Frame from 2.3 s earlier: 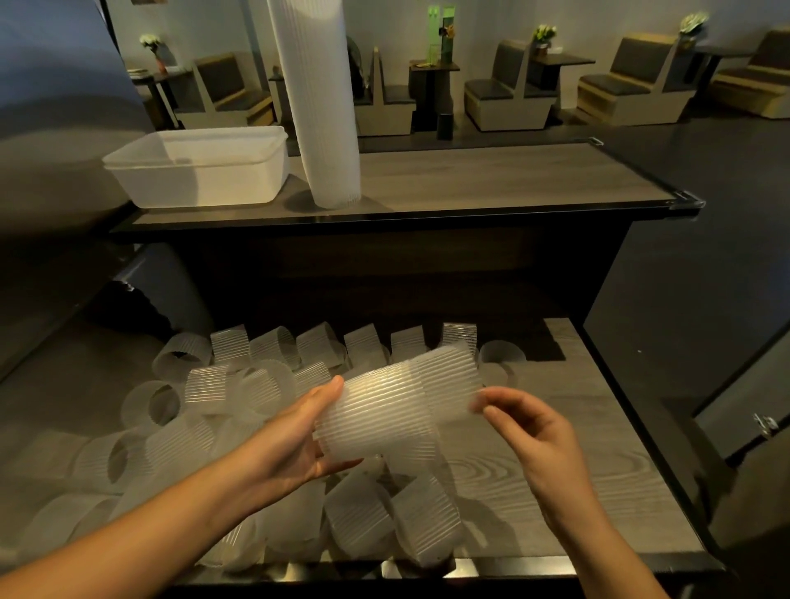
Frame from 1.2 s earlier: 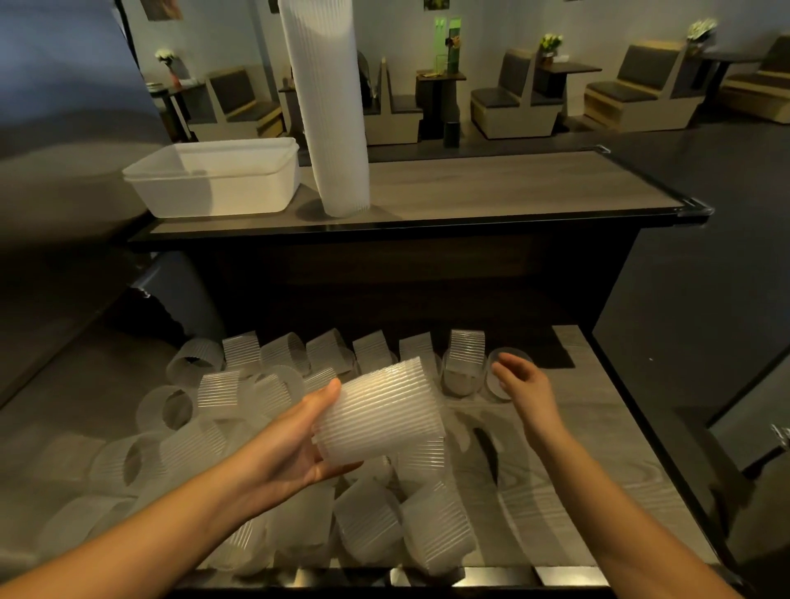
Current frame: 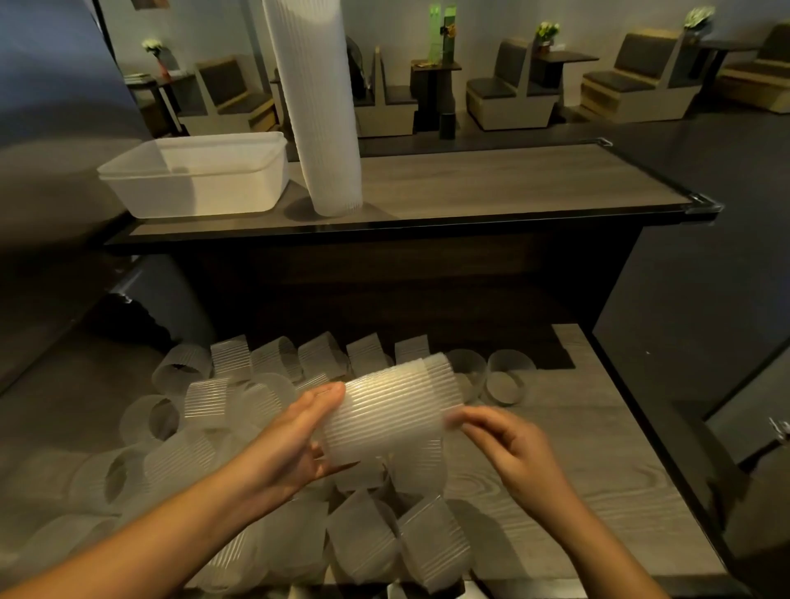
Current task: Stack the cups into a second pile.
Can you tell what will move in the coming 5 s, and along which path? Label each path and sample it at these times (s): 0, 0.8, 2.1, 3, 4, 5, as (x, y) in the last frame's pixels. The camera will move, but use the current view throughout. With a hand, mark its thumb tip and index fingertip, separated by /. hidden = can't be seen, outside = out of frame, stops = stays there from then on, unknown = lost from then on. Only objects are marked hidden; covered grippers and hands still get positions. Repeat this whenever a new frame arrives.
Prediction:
stack of ribbed plastic cups: (383, 409) (381, 413) (392, 418) (360, 422) (316, 439) (297, 429)
clear ribbed plastic cup: (412, 348) (412, 348) (412, 348) (412, 348) (412, 348) (386, 367)
left hand: (343, 397)/(356, 390) (343, 396)/(359, 391) (349, 404)/(365, 398) (314, 407)/(335, 399) (266, 425)/(293, 413) (244, 417)/(273, 410)
right hand: (450, 433)/(436, 421) (513, 394)/(507, 381) (470, 389)/(465, 358) (483, 378)/(479, 367) (426, 382)/(412, 368) (413, 381)/(405, 369)

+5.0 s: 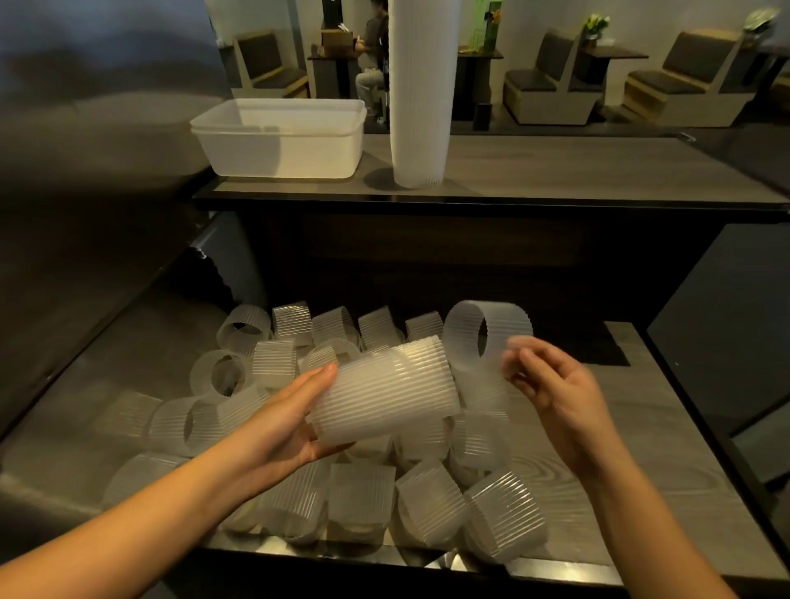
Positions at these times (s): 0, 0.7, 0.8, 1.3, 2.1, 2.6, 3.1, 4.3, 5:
stack of ribbed plastic cups: (384, 392) (381, 408) (382, 409) (379, 405) (385, 408) (389, 421) (388, 424) (388, 433) (391, 440)
clear ribbed plastic cup: (481, 389) (481, 389) (477, 384) (487, 353) (469, 388) (448, 415) hidden hidden hidden
clear ribbed plastic cup: (479, 438) (479, 438) (479, 438) (479, 438) (479, 438) (479, 438) (479, 438) (501, 399) (456, 435)
left hand: (340, 373)/(356, 372) (332, 391)/(349, 388) (332, 391)/(349, 389) (333, 389)/(350, 387) (340, 392)/(355, 389) (340, 403)/(355, 397) (336, 408)/(354, 402) (329, 417)/(351, 411) (335, 417)/(358, 410)
right hand: (522, 352)/(501, 342) (502, 371)/(504, 354) (491, 382)/(493, 366) (524, 363)/(513, 351) (495, 411)/(478, 395) (473, 433)/(459, 421) (513, 426)/(515, 403) (539, 410)/(526, 398) (483, 454)/(465, 443)

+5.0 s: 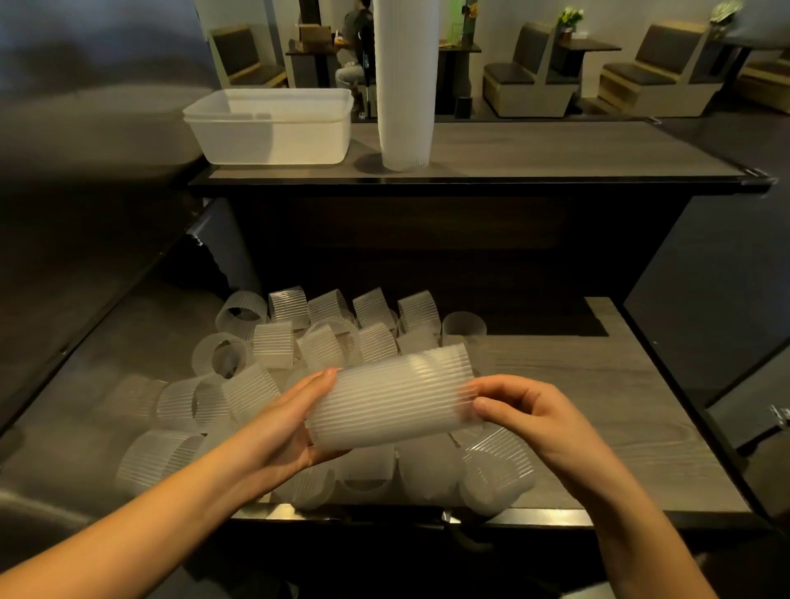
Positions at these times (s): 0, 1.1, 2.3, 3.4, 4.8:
clear ribbed plastic cup: (497, 463) (495, 449) (460, 370) hidden hidden
clear ribbed plastic cup: (466, 423) (466, 423) (466, 423) (471, 428) (495, 387)
left hand: (339, 377)/(358, 375) (331, 369)/(351, 370) (346, 366)/(362, 365) (333, 364)/(352, 363) (326, 366)/(346, 363)
right hand: (474, 401)/(457, 391) (510, 438)/(507, 451) (479, 381)/(467, 375) (484, 404)/(492, 393) (511, 392)/(510, 388)

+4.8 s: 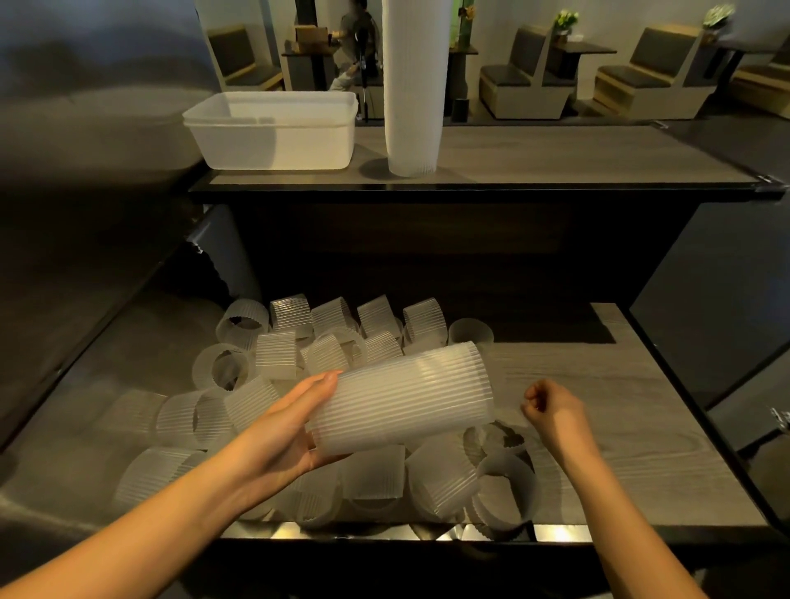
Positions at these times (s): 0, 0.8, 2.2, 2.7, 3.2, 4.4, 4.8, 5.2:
stack of ribbed plastic cups: (400, 399) (401, 390) (409, 386) (405, 383) (400, 381) stops
clear ribbed plastic cup: (506, 398) (533, 357) (484, 370) hidden hidden hidden hidden hidden
clear ribbed plastic cup: hidden hidden hidden hidden hidden (522, 324) (517, 328) (500, 343)
left hand: (338, 382)/(357, 377) (339, 376)/(359, 372) (344, 371)/(363, 367) (338, 369)/(360, 365) (333, 369)/(354, 363) stops
right hand: (523, 403)/(522, 399) (559, 348)/(559, 338) (486, 348)/(482, 343) (496, 376)/(511, 347) (481, 395)/(481, 386) (556, 338)/(550, 328) (552, 349)/(545, 343) (527, 369)/(517, 361)

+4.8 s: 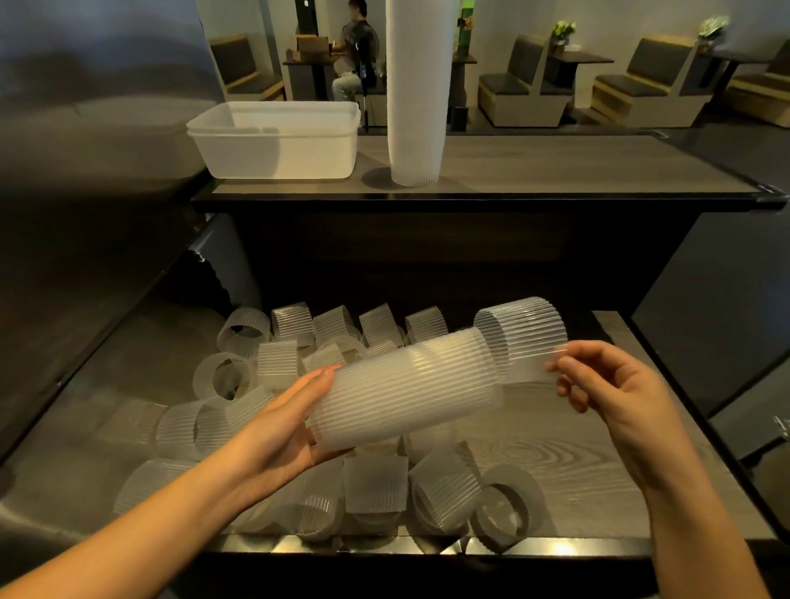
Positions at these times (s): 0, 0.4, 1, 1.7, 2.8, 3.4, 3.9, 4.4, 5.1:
clear ribbed plastic cup: (521, 338) (504, 354) (475, 362) hidden hidden hidden hidden hidden hidden
clear ribbed plastic cup: (431, 438) (431, 438) (431, 438) (431, 438) (424, 437) (476, 417) (534, 330) (509, 352) (488, 371)
right hand: (557, 361)/(550, 354) (532, 380)/(521, 373) (500, 387)/(489, 384) (484, 393)/(479, 378) (435, 421)/(436, 421) (487, 375)/(473, 371) (572, 334)/(549, 324) (535, 359)/(513, 353) (496, 372)/(480, 366)

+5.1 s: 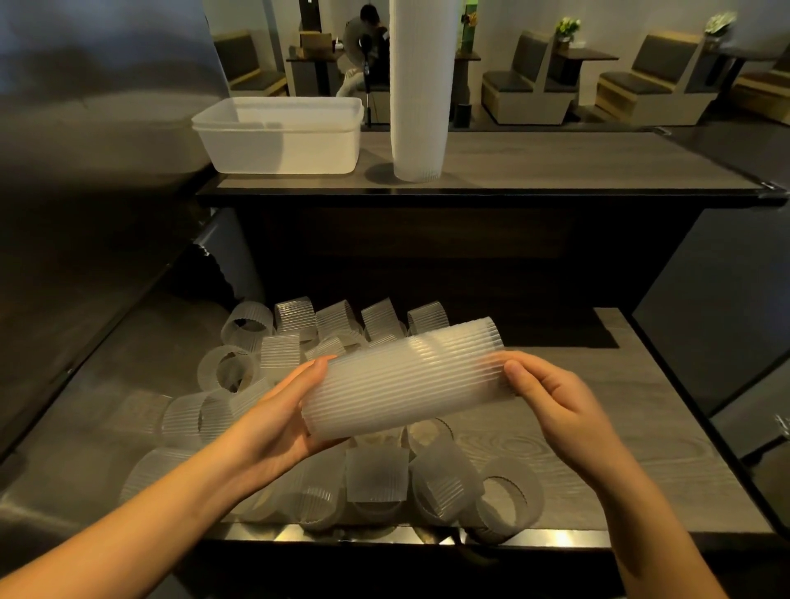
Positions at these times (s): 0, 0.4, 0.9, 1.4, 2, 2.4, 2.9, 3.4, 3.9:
stack of ribbed plastic cups: (406, 379) (400, 381) (394, 383) (379, 378) (370, 370) (372, 374) stops
clear ribbed plastic cup: (430, 433) (430, 433) (430, 433) (432, 429) (480, 372) (494, 338) (455, 365) hidden hidden
clear ribbed plastic cup: (446, 478) (446, 478) (446, 478) (446, 478) (446, 478) (446, 478) (446, 478) (446, 478) (448, 456)
left hand: (329, 366)/(353, 361) (319, 372)/(344, 366) (311, 375)/(337, 372) (294, 373)/(323, 367) (285, 366)/(313, 360) (288, 368)/(317, 362) (292, 373)/(319, 366) (285, 373)/(314, 364) (286, 375)/(314, 366)
right hand: (495, 363)/(480, 357) (463, 429)/(460, 404) (438, 419)/(449, 410) (460, 414)/(461, 417) (506, 352)/(504, 347) (494, 340)/(479, 330) (452, 354)/(448, 346) (470, 423)/(467, 423) (467, 434)/(459, 442)

